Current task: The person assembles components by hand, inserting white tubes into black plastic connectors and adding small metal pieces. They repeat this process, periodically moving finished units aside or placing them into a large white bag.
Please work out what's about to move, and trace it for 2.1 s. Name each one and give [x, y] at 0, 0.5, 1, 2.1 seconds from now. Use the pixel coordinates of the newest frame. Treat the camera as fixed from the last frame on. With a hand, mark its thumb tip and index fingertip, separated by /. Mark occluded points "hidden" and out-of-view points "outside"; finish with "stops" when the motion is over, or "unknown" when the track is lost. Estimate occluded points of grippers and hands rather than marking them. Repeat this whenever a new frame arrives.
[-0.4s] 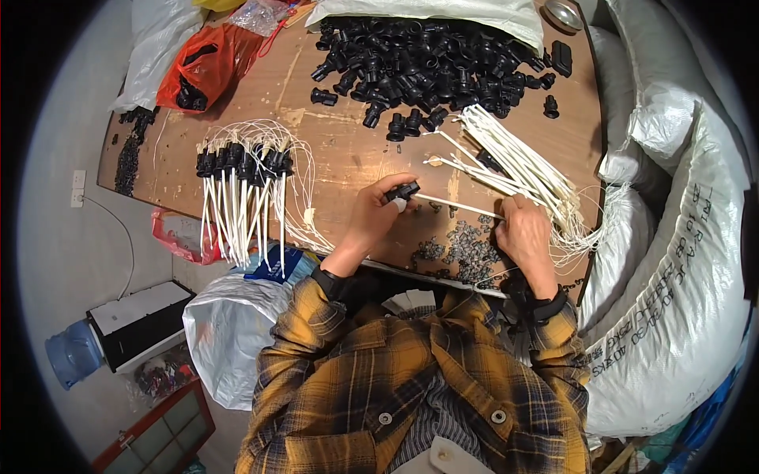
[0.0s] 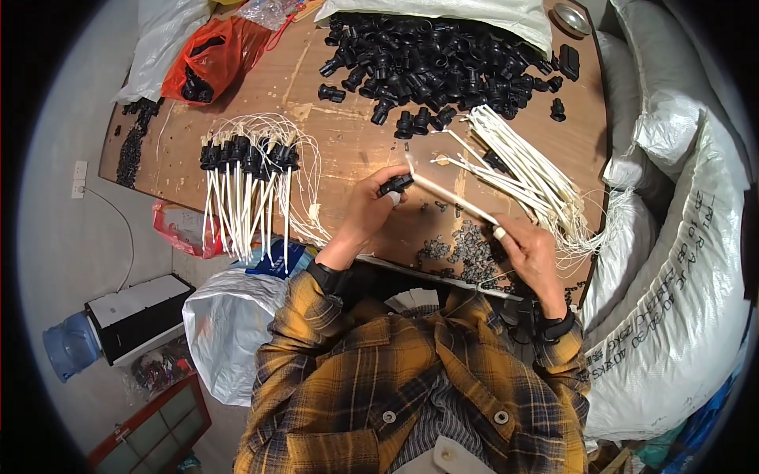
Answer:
black plastic connector: [396, 184] [459, 220] [415, 198] [442, 225]
white tube with wire: [455, 200] [408, 228] [433, 185] [395, 227]
left hand: [393, 197]/[410, 171] [452, 233]/[448, 222] [427, 208]/[427, 200] [430, 231]/[445, 213]
right hand: [503, 231]/[497, 215] [483, 207]/[485, 187] [449, 229]/[453, 217] [459, 230]/[457, 221]

